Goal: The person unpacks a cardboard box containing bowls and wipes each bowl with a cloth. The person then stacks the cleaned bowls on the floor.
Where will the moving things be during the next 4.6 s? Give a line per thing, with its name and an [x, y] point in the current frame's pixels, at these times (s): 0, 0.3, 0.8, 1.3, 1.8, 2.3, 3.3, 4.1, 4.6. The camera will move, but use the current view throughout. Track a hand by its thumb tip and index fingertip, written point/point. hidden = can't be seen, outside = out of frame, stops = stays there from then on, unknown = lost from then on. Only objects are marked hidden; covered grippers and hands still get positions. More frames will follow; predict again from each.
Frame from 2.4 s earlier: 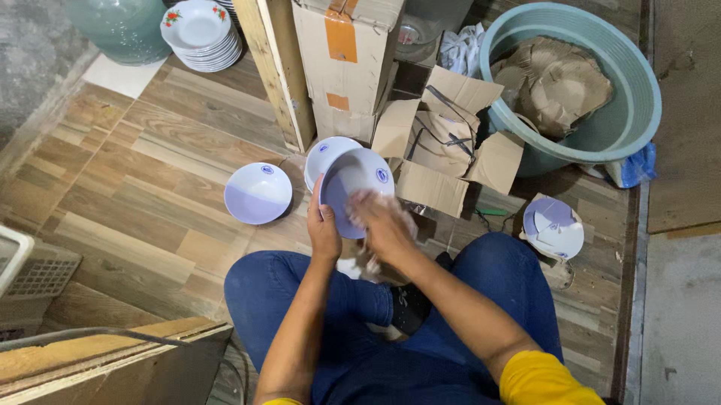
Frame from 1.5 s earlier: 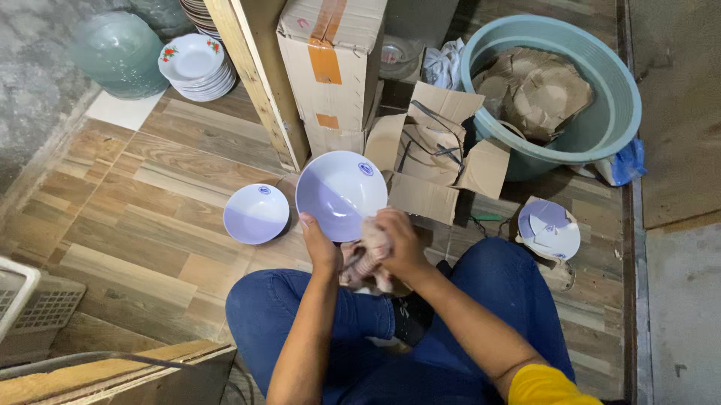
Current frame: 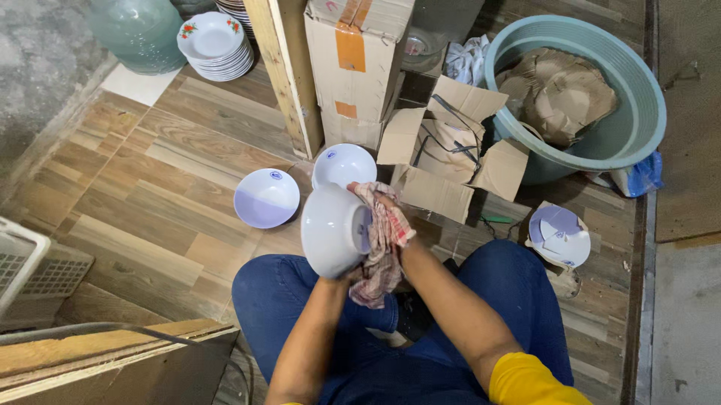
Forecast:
purple and white bowl: [336, 231] [321, 216] [302, 190] [263, 189] [267, 192] [262, 189] [268, 192] stops
red and white checked cloth: [381, 242] [362, 245] [377, 247] stops
left hand: [356, 208]/[369, 206] [354, 204]/[368, 202] [282, 208]/[282, 207] [251, 213]/[241, 211] [256, 216]/[234, 209] [258, 216]/[224, 208] [439, 153]/[434, 132] [428, 157]/[434, 130] [440, 160]/[424, 152]
right hand: [374, 191]/[353, 186] [359, 238]/[366, 203] [348, 219]/[347, 197] [292, 197]/[296, 180] [294, 201]/[303, 181] [292, 194]/[302, 172] [473, 135]/[473, 136] stops

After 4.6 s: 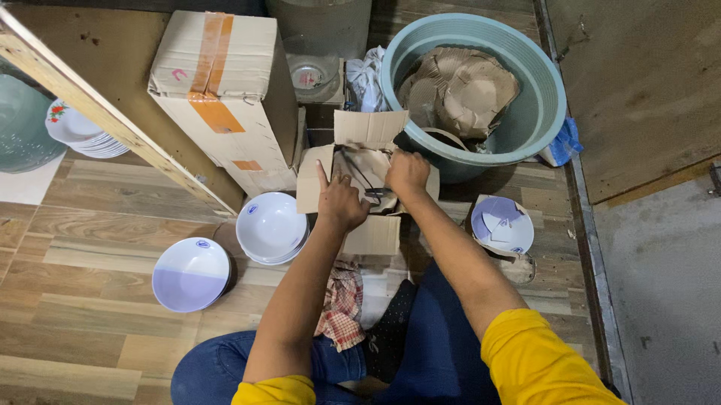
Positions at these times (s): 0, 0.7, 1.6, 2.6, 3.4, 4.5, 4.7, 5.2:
purple and white bowl: hidden hidden [364, 181] [367, 177] [313, 212] [291, 267] [293, 266] [300, 302]
red and white checked cloth: [339, 301] [339, 301] [339, 301] [339, 301] [339, 301] [309, 292] [310, 308] [299, 261]
brown packing paper sheet: [368, 174] [381, 170] [435, 97] stops
black packing strap: [354, 169] [324, 184] [307, 178] [308, 178] hidden [320, 210] stops
left hand: [365, 199]/[348, 193] [304, 197]/[304, 204] [351, 207]/[330, 175] [352, 207]/[330, 176] [314, 246]/[302, 238] [250, 293]/[264, 268] [249, 292]/[268, 270] [247, 291]/[271, 278]
right hand: [396, 165]/[397, 163] [420, 151]/[427, 150] [393, 169]/[387, 162] [388, 156]/[395, 148] [355, 228]/[364, 214] [285, 306]/[267, 261] [285, 313]/[256, 283] [304, 306]/[278, 291]

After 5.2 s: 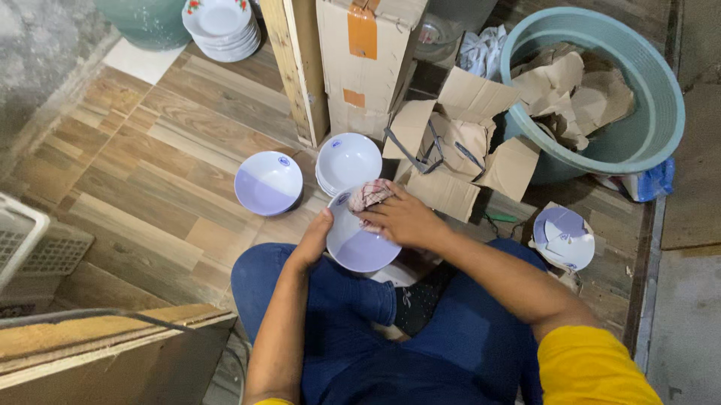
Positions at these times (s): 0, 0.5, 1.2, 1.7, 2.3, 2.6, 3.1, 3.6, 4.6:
purple and white bowl: [363, 233] [360, 213] [359, 204] [357, 209] [346, 178] [344, 181] [336, 173] [294, 169] [270, 174]
red and white checked cloth: [373, 197] [376, 258] [374, 216] [371, 226] [379, 211] [370, 227] [356, 226] stops
left hand: [325, 206]/[341, 205] [327, 193]/[351, 199] [347, 205]/[351, 195] [348, 210]/[351, 197] [333, 197]/[334, 183] [325, 202]/[327, 187] [329, 215]/[340, 204] [276, 199]/[245, 183] [257, 200]/[243, 190]
right hand: [375, 232]/[357, 211] [379, 241]/[369, 218] [373, 186]/[370, 167] [352, 197]/[343, 179] [375, 209]/[375, 191] [357, 242]/[358, 215] [385, 185]/[378, 174] [325, 185]/[329, 166] [295, 185]/[307, 161]

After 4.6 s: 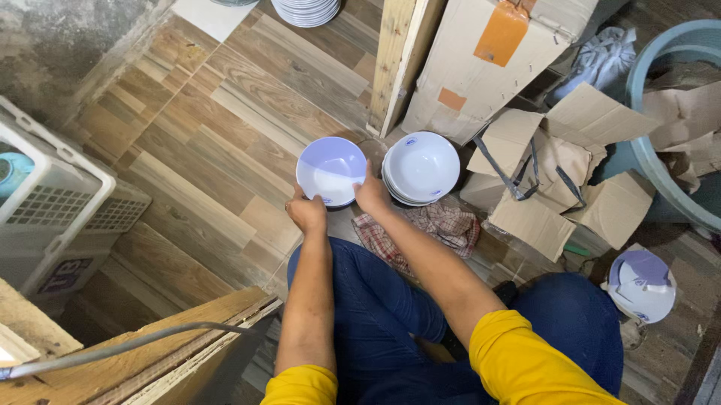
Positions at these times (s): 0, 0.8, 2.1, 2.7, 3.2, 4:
purple and white bowl: hidden hidden [663, 205] [663, 205] [590, 180] [649, 180]
brown packing paper sheet: [557, 169] [547, 172] [585, 159] outside outside outside
black packing strap: [504, 178] [504, 178] [535, 156] [492, 159] [486, 159] [488, 174]
left hand: [316, 198]/[303, 185] [486, 181]/[475, 144] [554, 181]/[534, 128] [547, 182]/[553, 158] [549, 193]/[547, 154] [561, 185]/[554, 146]
right hand: [356, 186]/[372, 160] [597, 170]/[596, 160] [659, 178]/[665, 181] outside [577, 172]/[577, 173] [617, 169]/[632, 154]

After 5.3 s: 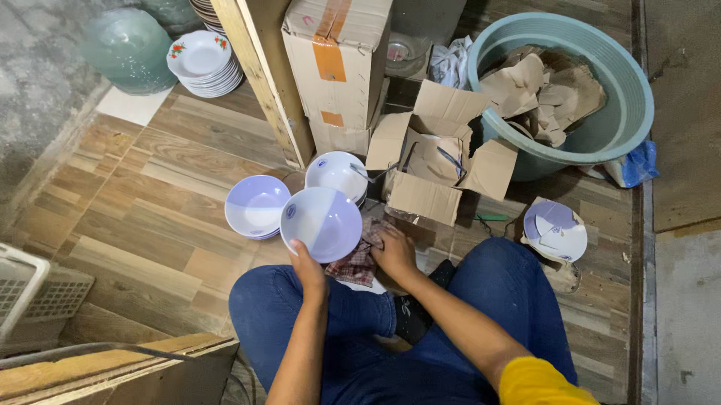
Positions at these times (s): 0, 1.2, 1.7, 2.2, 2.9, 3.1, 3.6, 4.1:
purple and white bowl: [321, 224] [359, 230] [365, 231] [353, 222] [355, 219] [359, 208] [350, 215] [342, 207]
red and white checked cloth: [360, 250] [386, 232] [393, 234] [396, 230] [361, 274] [372, 267] [361, 247] [384, 237]
left hand: [293, 241]/[297, 231] [323, 235]/[337, 235] [329, 234]/[341, 222] [331, 231]/[328, 208] [327, 213]/[340, 215] [323, 208]/[346, 200] [330, 210]/[347, 211] [298, 209]/[320, 196]
right hand: [374, 249]/[378, 230] [382, 254]/[368, 241] [352, 249]/[345, 231] [372, 215]/[363, 202] [380, 240]/[378, 227] [395, 203]/[390, 195] [356, 198]/[351, 182] [361, 257]/[354, 246]

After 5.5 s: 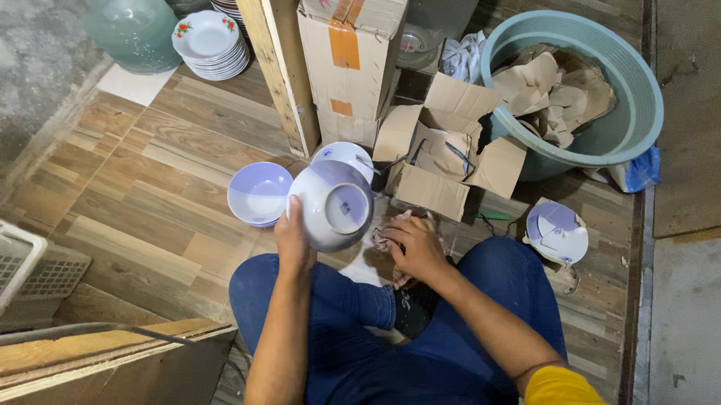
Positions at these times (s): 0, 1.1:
purple and white bowl: [331, 205] [282, 191]
red and white checked cloth: [400, 239] [378, 236]
left hand: [291, 198]/[308, 190] [262, 217]/[247, 210]
right hand: [391, 243]/[384, 233] [310, 200]/[313, 185]

